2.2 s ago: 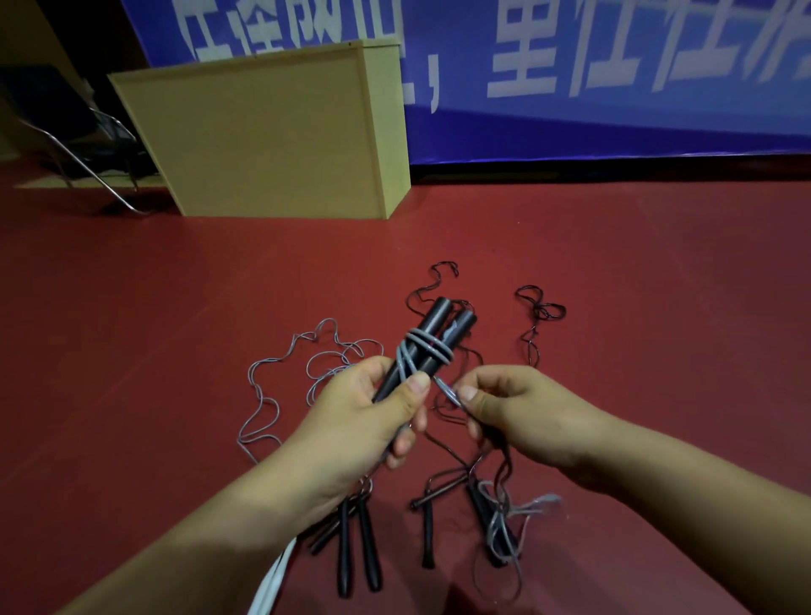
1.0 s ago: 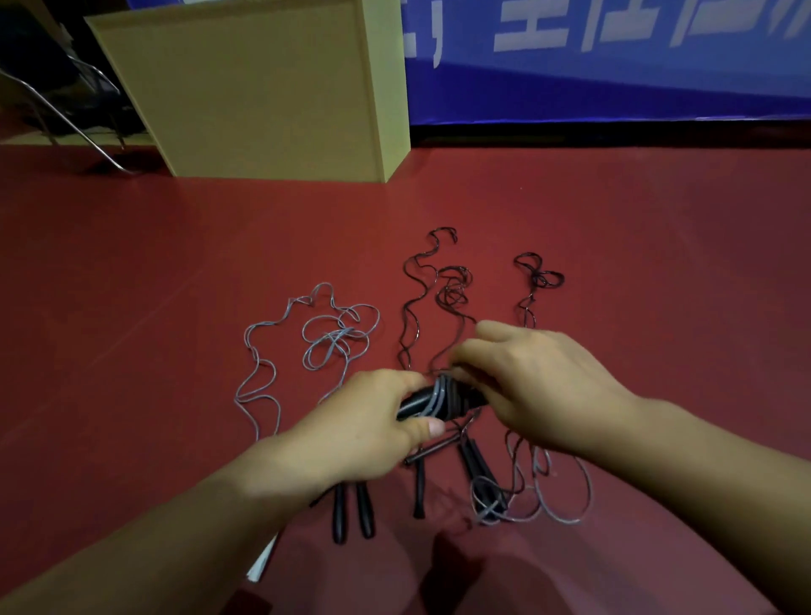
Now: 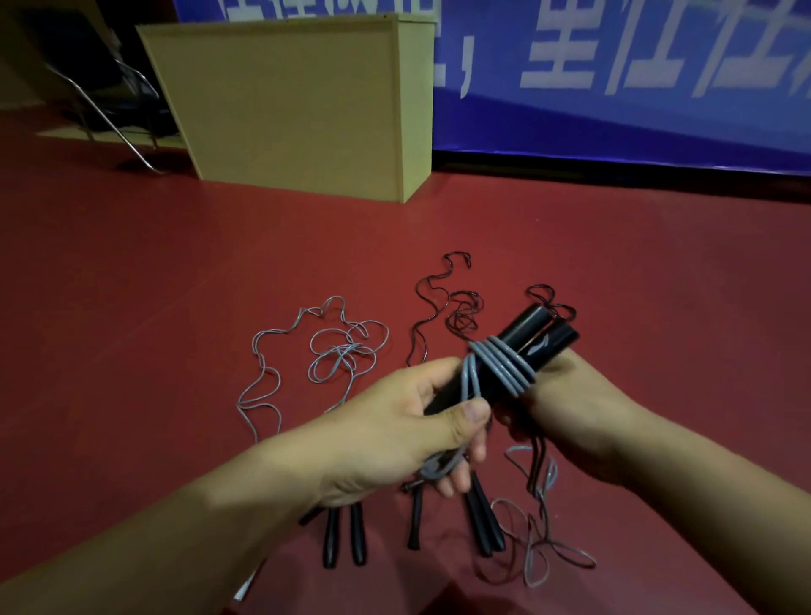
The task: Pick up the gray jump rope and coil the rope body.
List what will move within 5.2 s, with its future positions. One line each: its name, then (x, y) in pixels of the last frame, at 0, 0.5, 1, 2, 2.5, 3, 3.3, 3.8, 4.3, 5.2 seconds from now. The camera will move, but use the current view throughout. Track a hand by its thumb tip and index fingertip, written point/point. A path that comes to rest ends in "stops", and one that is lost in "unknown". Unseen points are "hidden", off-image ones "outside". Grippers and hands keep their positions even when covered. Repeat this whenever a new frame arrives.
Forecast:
gray jump rope with black handles: (498, 365) (435, 314) (420, 334) (480, 469) (502, 478) (452, 333) (429, 335) (439, 345) (432, 326) (349, 299)
left hand: (492, 405)/(494, 397) (432, 340)/(429, 363) (413, 355)/(409, 364) (462, 481)/(425, 469) (479, 501)/(446, 510) (445, 374)/(454, 376) (417, 359)/(411, 385) (431, 366)/(413, 382) (425, 351)/(420, 372) (354, 318)/(357, 345)
right hand: (492, 384)/(481, 391) (457, 373)/(460, 393) (449, 397)/(475, 416) (471, 397)/(490, 403) (468, 412)/(490, 448) (453, 399)/(436, 416) (454, 403)/(437, 413) (446, 406)/(434, 417) (449, 381)/(430, 419) (459, 426)/(462, 421)

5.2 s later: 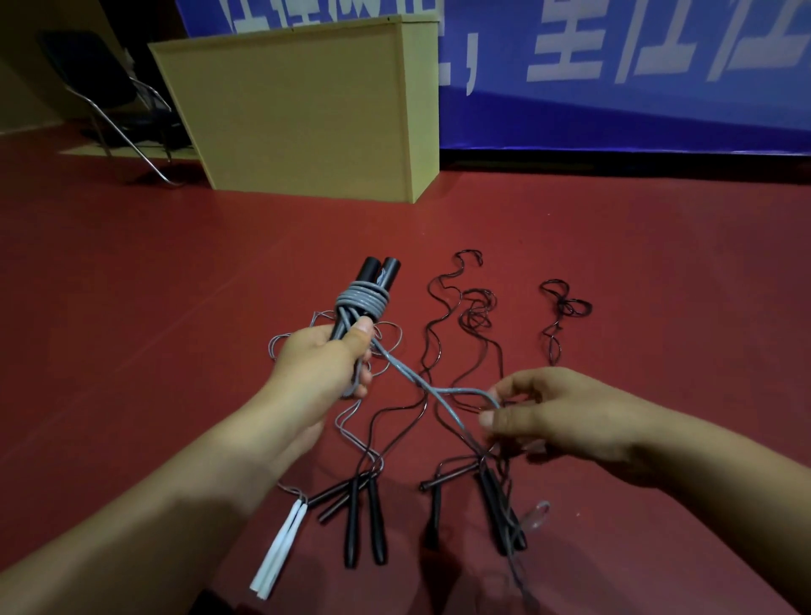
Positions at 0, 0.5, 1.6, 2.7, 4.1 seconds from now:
gray jump rope with black handles: (362, 302) (429, 303) (418, 340) (497, 463) (488, 353)
left hand: (368, 320)/(371, 347) (428, 323)/(436, 353) (407, 355)/(394, 387) (485, 485)/(446, 472) (473, 392)/(463, 408)
right hand: (476, 425)/(478, 420) (453, 369)/(433, 400) (501, 372)/(501, 399) (477, 400)/(504, 425) (479, 394)/(470, 397)

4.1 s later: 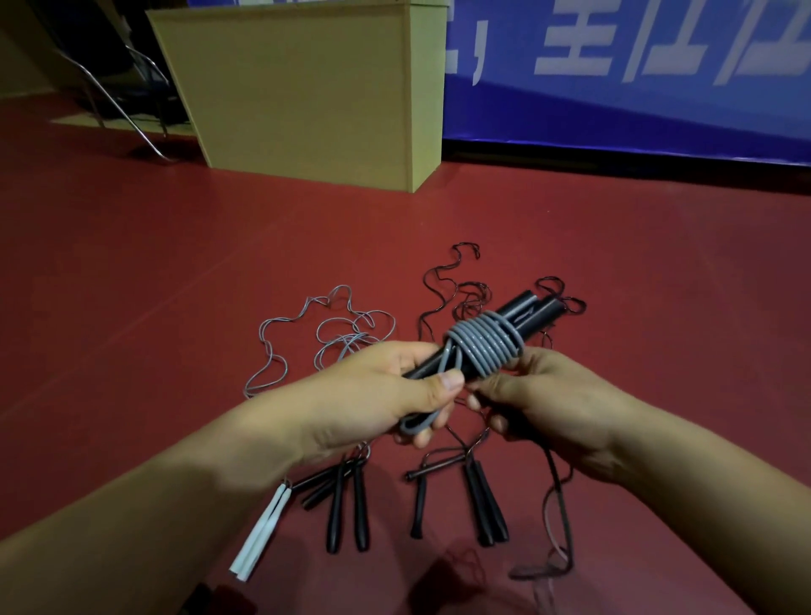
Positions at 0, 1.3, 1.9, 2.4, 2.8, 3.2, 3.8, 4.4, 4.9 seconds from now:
gray jump rope with black handles: (483, 344) (427, 349) (493, 427) (534, 435) (497, 325) (446, 303) (394, 297) (418, 339) (480, 437)
left hand: (465, 383)/(455, 398) (413, 371)/(382, 380) (474, 446)/(437, 433) (482, 460)/(482, 448) (461, 364)/(471, 373) (427, 327)/(427, 353) (385, 314)/(385, 338) (401, 354)/(372, 376) (448, 437)/(440, 429)
right hand: (472, 385)/(462, 388) (461, 385)/(470, 409) (483, 371)/(495, 389) (497, 381)/(517, 388) (485, 367)/(490, 381) (473, 392)/(462, 383) (485, 372)/(475, 388) (457, 396)/(509, 412) (483, 371)/(493, 391)

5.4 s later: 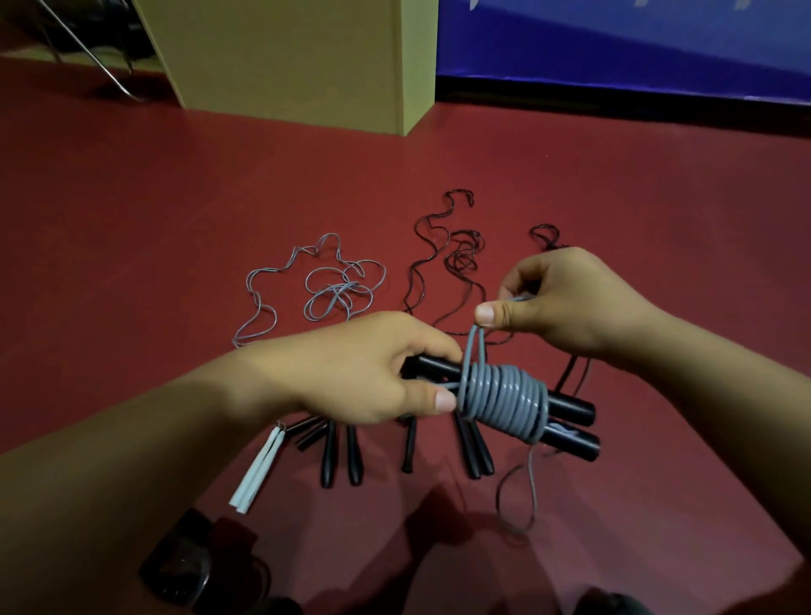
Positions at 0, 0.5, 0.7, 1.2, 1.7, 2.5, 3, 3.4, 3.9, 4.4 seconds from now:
gray jump rope with black handles: (503, 399) (474, 282) (448, 271) (421, 259) (402, 254) (461, 344) (494, 392) (524, 340) (464, 251) (437, 266)
left hand: (457, 397)/(459, 397) (439, 307)/(434, 323) (419, 294)/(417, 310) (401, 277)/(389, 300) (387, 267)/(374, 290) (432, 346)/(416, 355) (450, 378)/(438, 378) (462, 370)/(458, 369) (432, 293)/(431, 309) (415, 297)/(398, 310)
right hand: (469, 315)/(504, 314) (456, 318)/(478, 343) (435, 339)/(443, 352) (437, 335)/(443, 355) (424, 352)/(439, 373) (464, 305)/(469, 316) (460, 335)/(480, 323) (490, 318)/(490, 324) (459, 309)/(457, 337) (434, 331)/(452, 350)

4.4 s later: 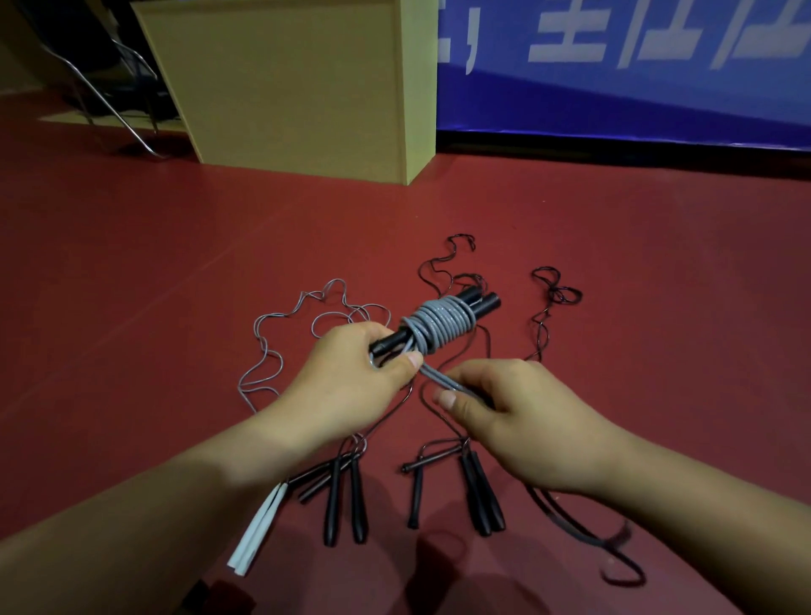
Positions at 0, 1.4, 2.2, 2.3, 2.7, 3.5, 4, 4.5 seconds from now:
gray jump rope with black handles: (438, 323) (464, 431) (499, 454) (512, 461) (501, 349) (427, 317) (407, 332) (462, 423)
left hand: (418, 352)/(401, 366) (441, 429)/(433, 420) (460, 440)/(441, 441) (460, 442)/(446, 444) (437, 369)/(448, 376) (399, 332)/(398, 345) (387, 341)/(369, 352) (429, 408)/(415, 418)
right hand: (437, 389)/(455, 407) (455, 404)/(475, 402) (467, 396)/(468, 401) (471, 397)/(472, 402) (457, 372)/(470, 393) (442, 383)/(441, 406) (438, 384)/(456, 410) (470, 344)/(474, 375)

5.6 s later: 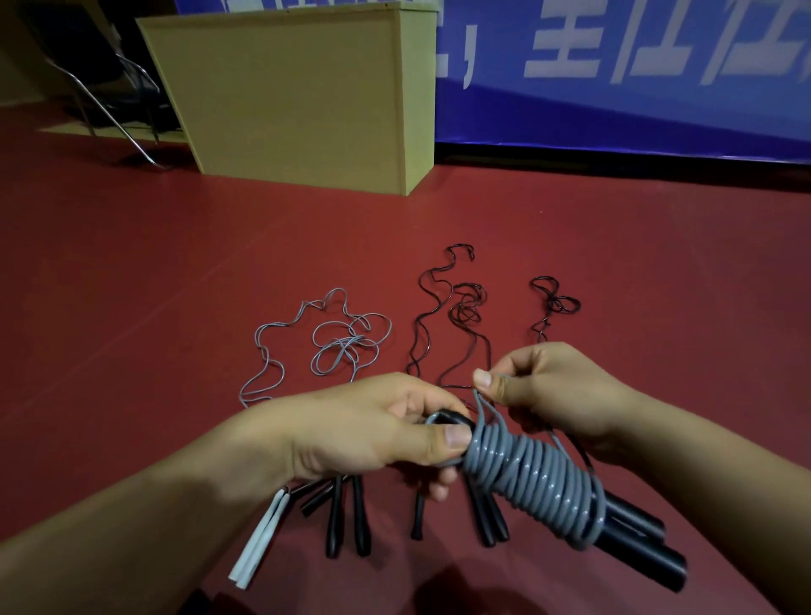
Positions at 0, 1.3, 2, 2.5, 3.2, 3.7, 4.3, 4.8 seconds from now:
gray jump rope with black handles: (537, 483) (450, 326) (450, 323) (435, 354) (462, 396) (484, 396) (415, 383) (391, 396)
left hand: (472, 440)/(475, 455) (409, 335)/(417, 340) (408, 333)/(417, 335) (423, 349)/(405, 361) (444, 386)/(418, 392) (435, 352)/(438, 345) (424, 296)/(446, 336) (426, 300)/(429, 366)
right hand: (470, 383)/(484, 400) (449, 379)/(434, 406) (449, 376)/(441, 413) (439, 409)/(452, 440) (482, 356)/(492, 392) (476, 330)/(485, 366) (434, 368)/(430, 381) (457, 360)/(454, 379)

